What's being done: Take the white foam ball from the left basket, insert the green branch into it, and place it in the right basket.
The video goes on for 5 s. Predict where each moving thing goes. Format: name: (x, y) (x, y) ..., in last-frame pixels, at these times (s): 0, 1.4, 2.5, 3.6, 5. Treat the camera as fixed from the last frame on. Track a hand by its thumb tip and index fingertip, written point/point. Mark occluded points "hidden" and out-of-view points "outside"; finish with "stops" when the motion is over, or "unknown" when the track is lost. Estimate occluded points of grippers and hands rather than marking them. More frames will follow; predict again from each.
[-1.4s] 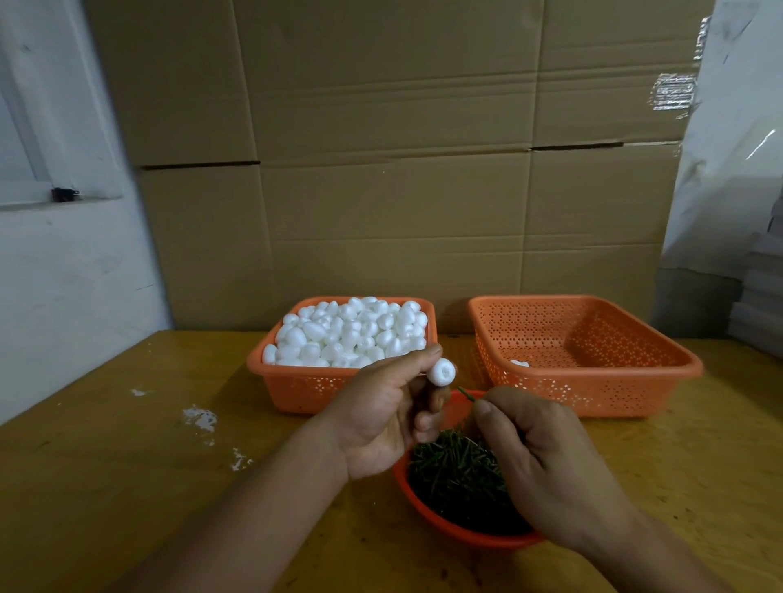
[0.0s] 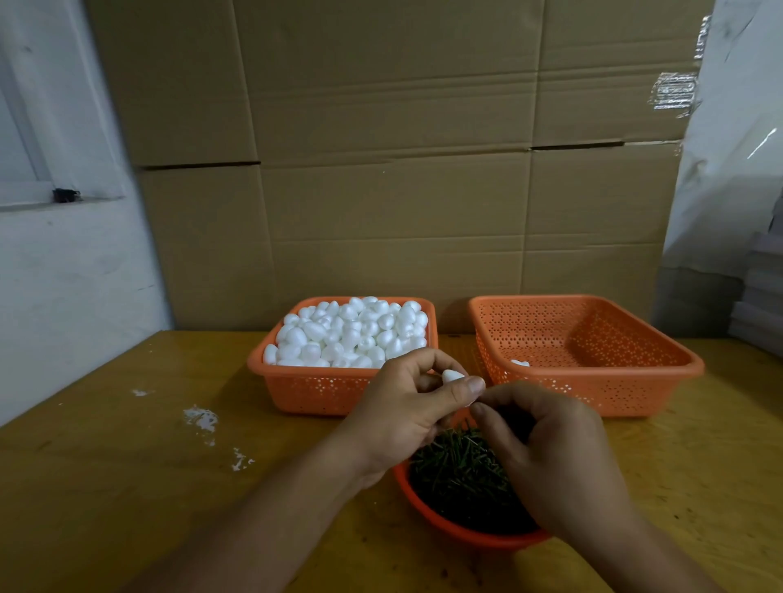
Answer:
white foam ball: (453, 379) (460, 366) (529, 327) hidden hidden
green branch: hidden (473, 394) (544, 334) hidden hidden
left hand: (478, 383)/(466, 387) (482, 371)/(470, 394) (503, 430)/(465, 446) (508, 446)/(479, 448) (302, 335)/(298, 330)
right hand: (473, 410)/(466, 410) (469, 406)/(466, 421) (524, 324)/(549, 357) (544, 330)/(556, 358) (482, 424)/(523, 464)

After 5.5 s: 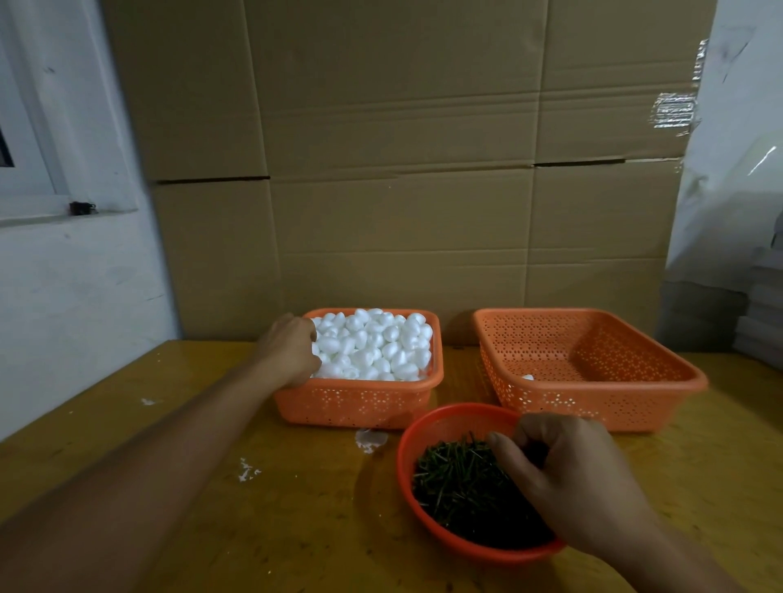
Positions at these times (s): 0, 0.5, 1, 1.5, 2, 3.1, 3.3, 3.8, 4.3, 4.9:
white foam ball: hidden (353, 335) (435, 380) (460, 401) (465, 395) (458, 394) (460, 397) (470, 401) (478, 385) (482, 373)
left hand: (313, 359)/(312, 345) (364, 349)/(352, 329) (442, 395)/(454, 368) (474, 431)/(497, 397) (473, 385)/(487, 405) (455, 371)/(466, 395) (458, 372)/(469, 399) (474, 378)/(478, 401) (491, 369)/(487, 384) (491, 386)/(498, 392)
right hand: (487, 438)/(528, 478) (480, 448)/(507, 473) (460, 485)/(498, 482) (464, 505)/(492, 509) (476, 501)/(486, 513) (490, 418)/(491, 417) (487, 421)/(486, 418) (480, 421)/(485, 421) (486, 411)/(483, 411) (488, 409)/(483, 420)

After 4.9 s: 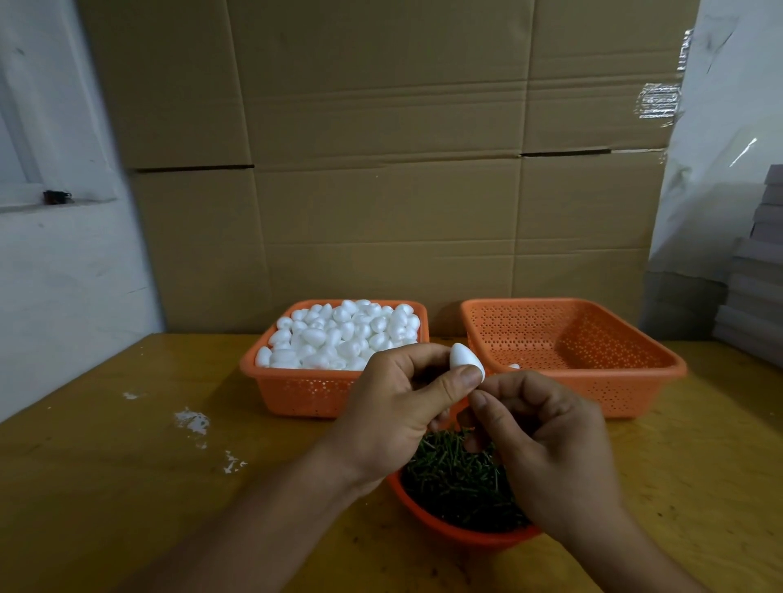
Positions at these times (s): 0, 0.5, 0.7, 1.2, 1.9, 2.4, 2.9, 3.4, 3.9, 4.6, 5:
white foam ball: (466, 361) (464, 361) (465, 359) (469, 351) (515, 322) (511, 358) hidden hidden hidden hidden hidden
left hand: (474, 373)/(482, 379) (473, 374)/(478, 381) (474, 375)/(479, 380) (478, 373)/(480, 374) (515, 458)/(490, 455) (517, 472)/(478, 472) (508, 462)/(469, 471) (458, 416)/(448, 412) (325, 345)/(319, 338) (331, 360)/(319, 331) (349, 322)/(333, 324)
right hand: (472, 396)/(467, 407) (470, 401)/(464, 408) (473, 397)/(464, 403) (476, 394)/(462, 394) (524, 334)/(525, 345) (509, 362)/(541, 364) (522, 334)/(528, 350) (481, 421)/(481, 423) (468, 439)/(468, 435) (468, 445)/(468, 434) (475, 428)/(472, 425)

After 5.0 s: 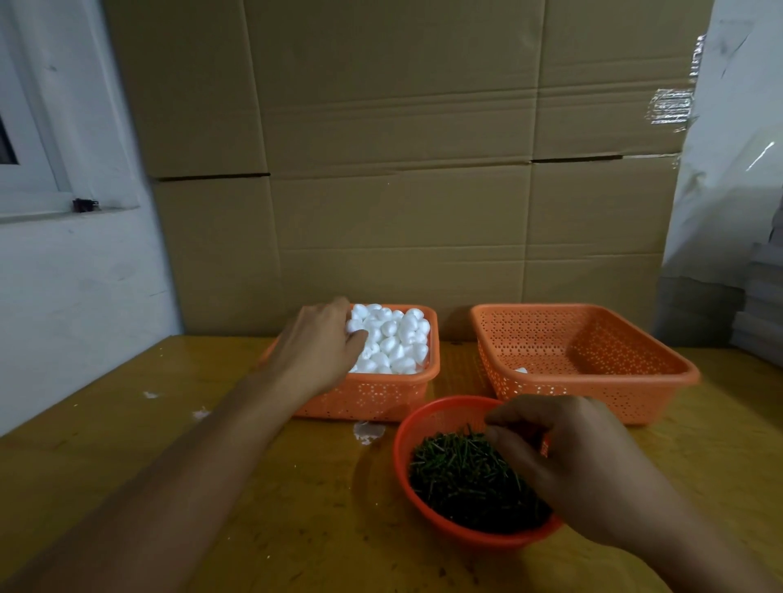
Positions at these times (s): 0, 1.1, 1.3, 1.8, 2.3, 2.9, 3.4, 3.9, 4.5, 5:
white foam ball: (355, 326) (445, 404) (443, 393) (429, 393) (433, 399) (441, 406) (450, 399) (449, 392) (448, 389) (466, 360)
left hand: (360, 326)/(345, 327) (457, 437)/(472, 390) (464, 414)/(466, 379) (428, 371)/(451, 397) (430, 373)/(446, 397) (440, 381)/(451, 402) (450, 381)/(466, 404) (458, 393)/(472, 405) (462, 391)/(467, 412) (469, 401)/(467, 393)
right hand: (483, 431)/(480, 428) (457, 495)/(477, 486) (456, 483)/(497, 496) (457, 431)/(492, 465) (464, 428)/(462, 413) (454, 424)/(455, 427) (456, 417)/(457, 429) (457, 416)/(461, 429) (455, 415)/(458, 430) (479, 384)/(478, 391)

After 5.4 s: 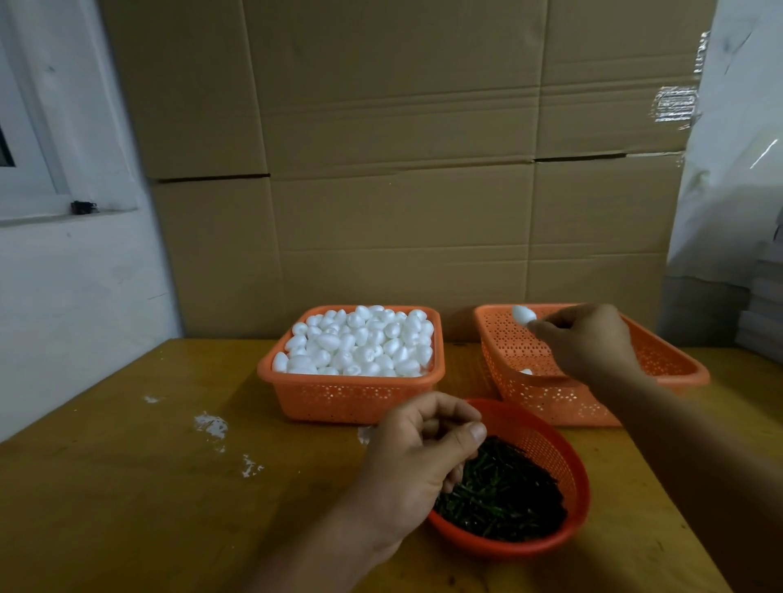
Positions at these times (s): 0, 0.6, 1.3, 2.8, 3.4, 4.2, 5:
white foam ball: (524, 315) (523, 367) hidden (529, 371) stops
white foam ball: hidden hidden hidden hidden hidden (383, 333) (451, 363)
left hand: (484, 437)/(484, 428) (485, 428)/(464, 459) (444, 419)/(447, 412) (362, 358)/(361, 354) (366, 362)/(355, 351) (380, 342)/(382, 330) (451, 324)/(463, 375)
right hand: (525, 319)/(535, 336) (521, 373)/(550, 365) (496, 348)/(514, 373) (474, 455)/(471, 450) (473, 462)/(469, 453) (474, 462)/(467, 448) (480, 489)/(499, 479)

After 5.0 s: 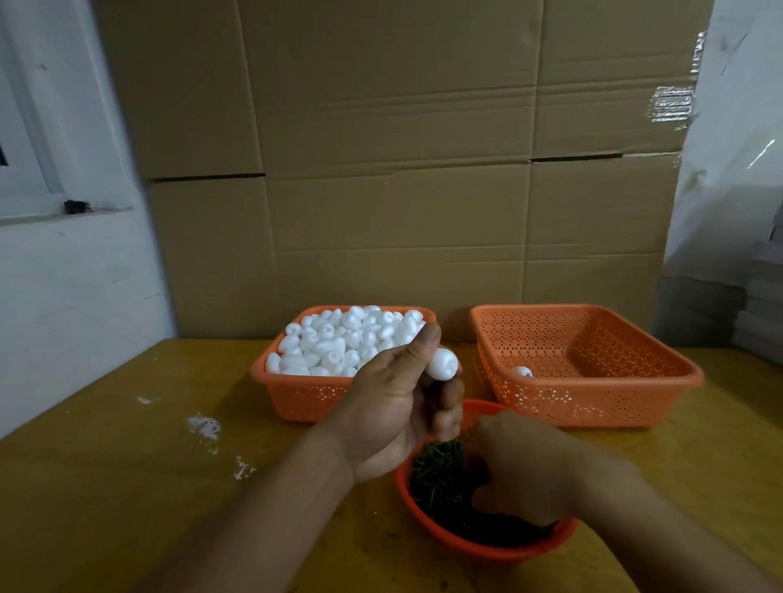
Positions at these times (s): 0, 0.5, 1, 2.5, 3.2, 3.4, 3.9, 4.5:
white foam ball: (443, 364) (437, 356) (440, 347) (435, 324) (428, 326) (436, 330) (437, 329) (446, 316)
left hand: (443, 325)/(455, 377) (442, 326)/(457, 356) (441, 314)/(470, 347) (436, 315)/(453, 299) (428, 318)/(434, 322) (433, 324)/(440, 317) (454, 333)/(441, 317) (462, 341)/(468, 313)
right hand: (473, 491)/(493, 482) (481, 475)/(494, 478) (456, 436)/(450, 444) (474, 365)/(470, 366) (474, 353)/(469, 355) (468, 349)/(463, 351) (463, 349)/(460, 347) (460, 342)/(451, 343)

